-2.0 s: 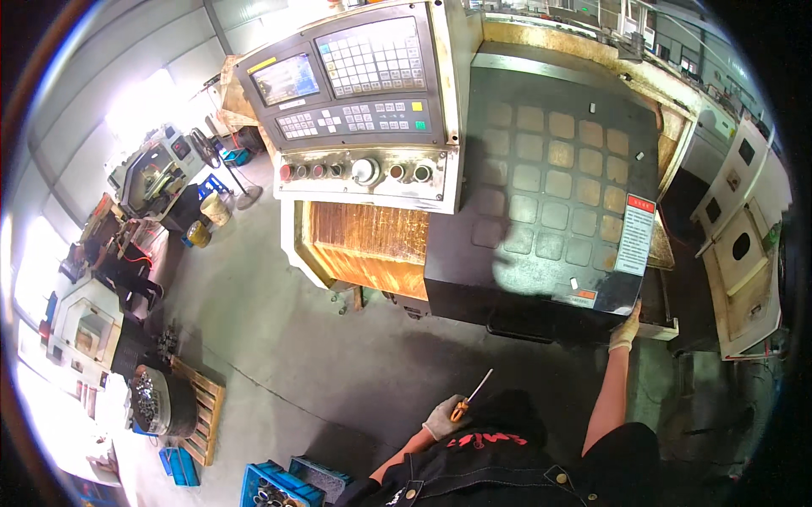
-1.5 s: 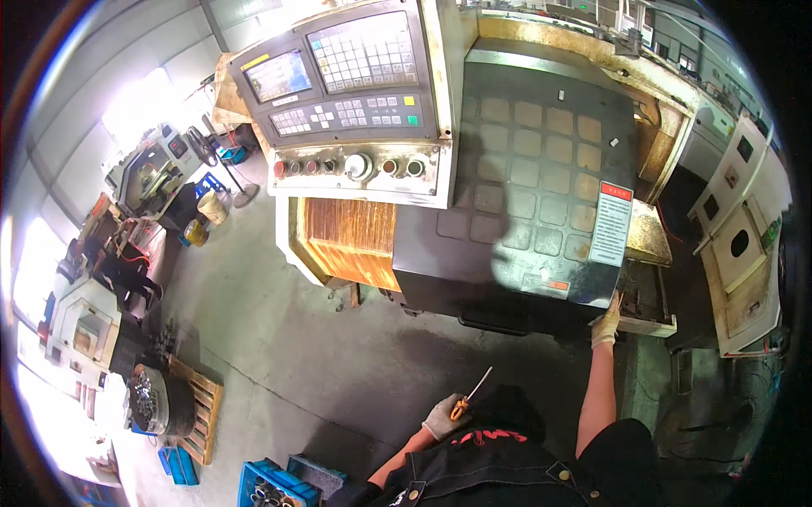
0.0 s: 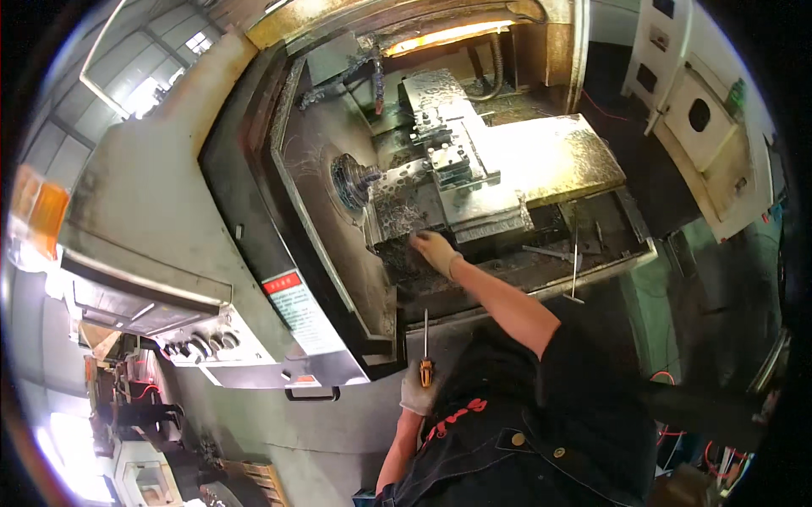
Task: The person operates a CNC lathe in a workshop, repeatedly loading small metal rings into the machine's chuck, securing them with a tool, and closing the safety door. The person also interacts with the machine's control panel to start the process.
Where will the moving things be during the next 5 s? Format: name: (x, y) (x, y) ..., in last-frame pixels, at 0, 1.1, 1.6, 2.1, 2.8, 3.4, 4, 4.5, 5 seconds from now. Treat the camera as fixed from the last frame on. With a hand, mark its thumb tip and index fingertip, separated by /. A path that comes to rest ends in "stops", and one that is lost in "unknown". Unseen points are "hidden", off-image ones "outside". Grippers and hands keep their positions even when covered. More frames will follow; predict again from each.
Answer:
orange air blow gun with long nozzle: (426, 370) (387, 240) (384, 219) (396, 236) (292, 413) (271, 385) (277, 363) (347, 414) (446, 480)
dark gray sliding lathe door with white warning label: (273, 260) (273, 260) (273, 260) (273, 260) (273, 260) (273, 260) (273, 260) (318, 242) (370, 238)
small metal ring: (419, 236) (389, 158) (393, 168) (389, 167) (392, 165) (388, 169) (377, 170) (377, 170) hidden
small metal ring: (377, 175) (377, 175) (395, 185) hidden hidden hidden hidden (400, 368) (514, 358)
left hand: (440, 371)/(428, 366) (397, 245)/(389, 249) (390, 227)/(380, 230) (404, 242)/(394, 242) (306, 400)/(296, 392) (265, 381)/(262, 365) (275, 369)/(265, 348) (355, 417)/(336, 405) (458, 482)/(450, 481)
right hand: (413, 241)/(413, 236) (382, 167)/(389, 159) (387, 173)/(387, 173) (385, 179)/(386, 170) (394, 169)/(394, 158) (392, 174)/(392, 164) (389, 330)/(382, 316) (386, 357)/(384, 339) (514, 348)/(508, 343)

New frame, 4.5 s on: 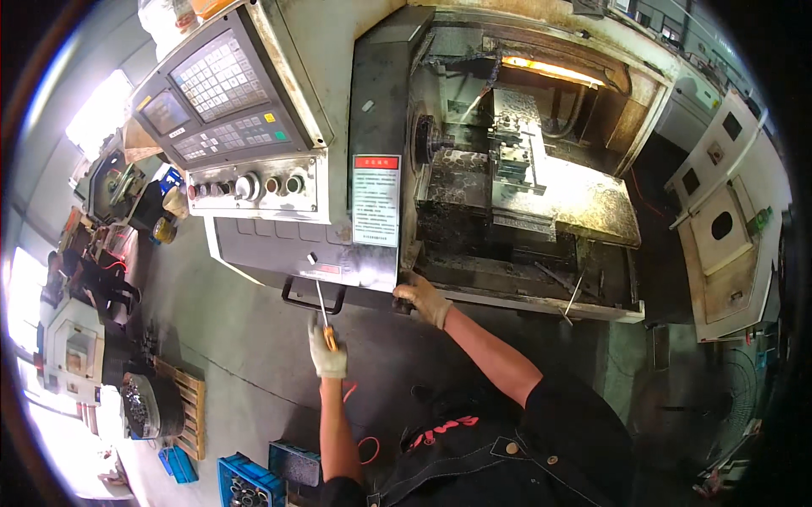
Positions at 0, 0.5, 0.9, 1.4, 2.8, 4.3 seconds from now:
orange air blow gun with long nozzle: (330, 336) (384, 455) (395, 453) (409, 490) (458, 479) (520, 459)
dark gray sliding lathe door with white warning label: (376, 171) (424, 184) (487, 181) (510, 182) hidden hidden
small metal ring: (402, 305) (512, 323) (597, 319) (544, 367) hidden hidden
left hand: (337, 342)/(324, 322) (395, 461)/(387, 458) (408, 457)/(397, 454) (420, 488)/(412, 488) (458, 464)/(457, 478) (513, 456)/(516, 457)
right hand: (395, 288)/(396, 276) (514, 314)/(508, 310) (595, 311)/(595, 315) (536, 360)/(534, 365) outside outside

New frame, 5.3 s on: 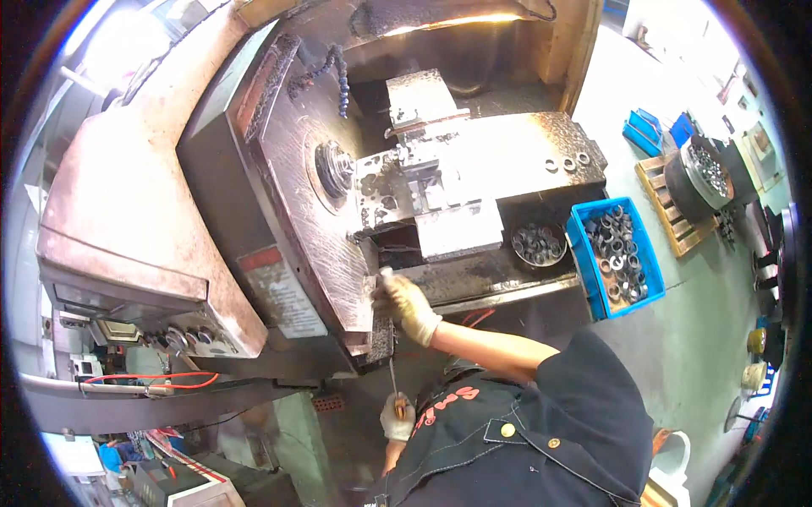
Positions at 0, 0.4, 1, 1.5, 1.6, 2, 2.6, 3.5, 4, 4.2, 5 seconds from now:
orange air blow gun with long nozzle: (398, 406) (395, 237) (367, 237) (364, 238) (354, 233) (358, 220) (356, 219) (364, 221) (370, 255) (376, 275) (326, 419)
small metal ring: (384, 275) (448, 236) (376, 162) hidden hidden hidden (366, 162) (364, 151) (360, 149) (357, 150) (349, 155)
small metal ring: (349, 167) (349, 167) (349, 167) (354, 168) (351, 166) (367, 173) hidden hidden hidden hidden hidden
left hand: (406, 401)/(400, 394) (400, 250)/(395, 248) (373, 246)/(365, 244) (368, 246)/(359, 246) (361, 241)/(353, 242) (372, 229)/(369, 235) (359, 229)/(351, 231) (368, 231)/(360, 233) (378, 258)/(368, 253) (385, 278)/(376, 270) (340, 408)/(331, 399)
right hand: (390, 280)/(380, 286) (457, 242)/(448, 249) (365, 179)/(367, 177) (349, 163)/(356, 161) (346, 164)/(352, 161) (365, 158)/(358, 167) (367, 167)/(366, 168) (362, 163)/(360, 165) (352, 169)/(356, 159) (351, 172)/(356, 156) (353, 164)/(354, 163)

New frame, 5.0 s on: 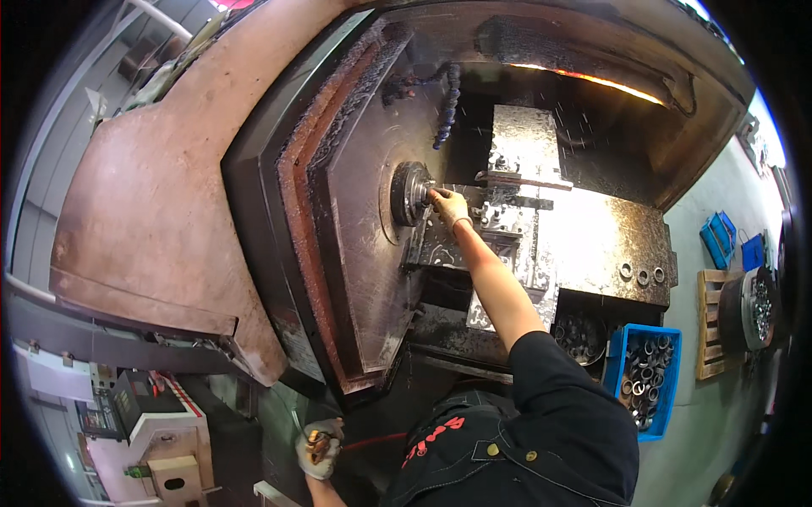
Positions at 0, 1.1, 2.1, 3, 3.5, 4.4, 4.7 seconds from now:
orange air blow gun with long nozzle: (316, 444) (239, 399) (258, 376) (337, 439) (455, 478) (455, 500) (443, 503)
black sliding lathe door with amber grid window: (266, 228) (266, 228) (266, 228) (325, 281) (417, 361) (538, 351) (538, 351)
small metal ring: (429, 193) (430, 191) (407, 213) hidden hidden hidden hidden
left hand: (332, 439)/(327, 428) (243, 386)/(234, 371) (263, 372)/(243, 352) (349, 441)/(340, 414) (456, 480)/(475, 479) (450, 495)/(456, 495) (437, 500)/(443, 499)
right hand: (430, 192)/(431, 189) (431, 202)/(436, 189) (389, 394)/(374, 369) (394, 423)/(397, 393) (501, 461)/(521, 437) outside outside

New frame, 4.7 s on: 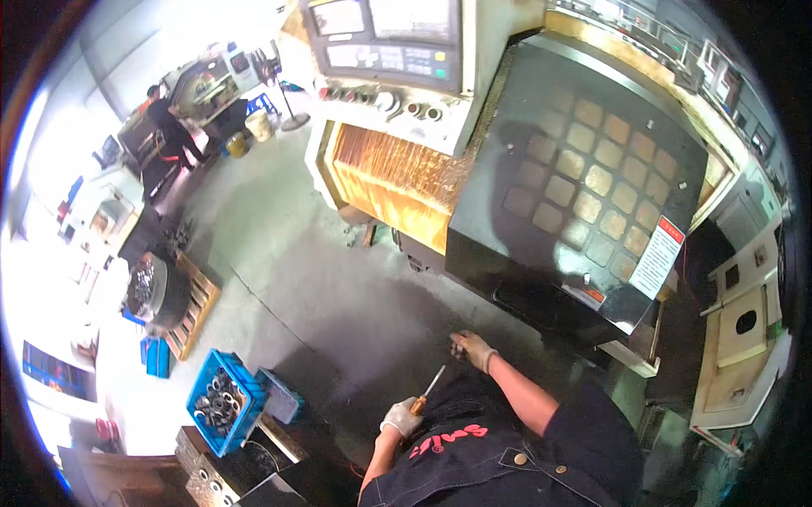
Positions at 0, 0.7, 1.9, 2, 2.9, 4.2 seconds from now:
orange air blow gun with long nozzle: (419, 404) (489, 391) (390, 351) (382, 354) (429, 356) (417, 331)
small metal ring: (457, 346) (524, 356) (640, 329) (638, 323) hidden hidden
left hand: (421, 414)/(419, 407) (482, 397)/(482, 390) (394, 359)/(394, 352) (386, 362)/(385, 354) (429, 362)/(427, 357) (440, 388)/(451, 380)
right hand: (452, 336)/(453, 340) (524, 346)/(521, 350) (646, 327)/(640, 322) (647, 327)/(639, 321) (644, 325)/(639, 311) (628, 312)/(621, 301)

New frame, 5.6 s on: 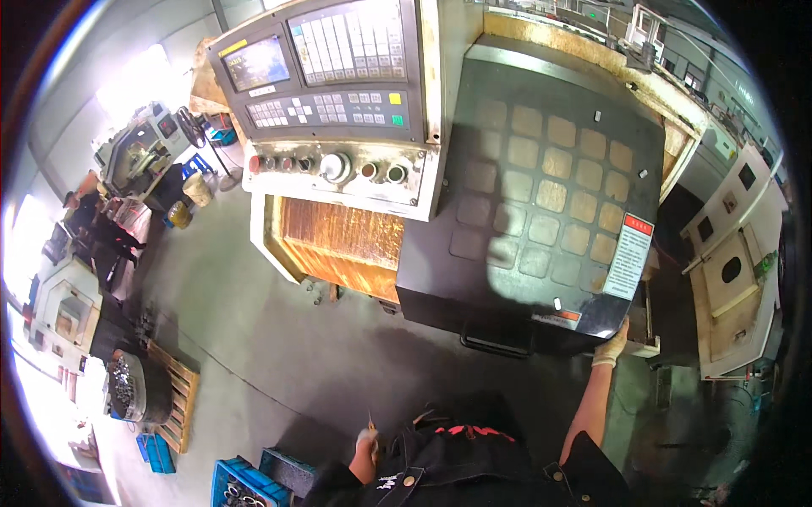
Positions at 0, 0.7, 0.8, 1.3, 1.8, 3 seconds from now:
orange air blow gun with long nozzle: (372, 428) (379, 436) (381, 432) (390, 424) (380, 419) (390, 410)
left hand: (371, 421)/(370, 431) (384, 439)/(382, 442) (387, 437)/(385, 440) (394, 428)/(390, 432) (384, 423)/(383, 419) (392, 417)/(390, 417)

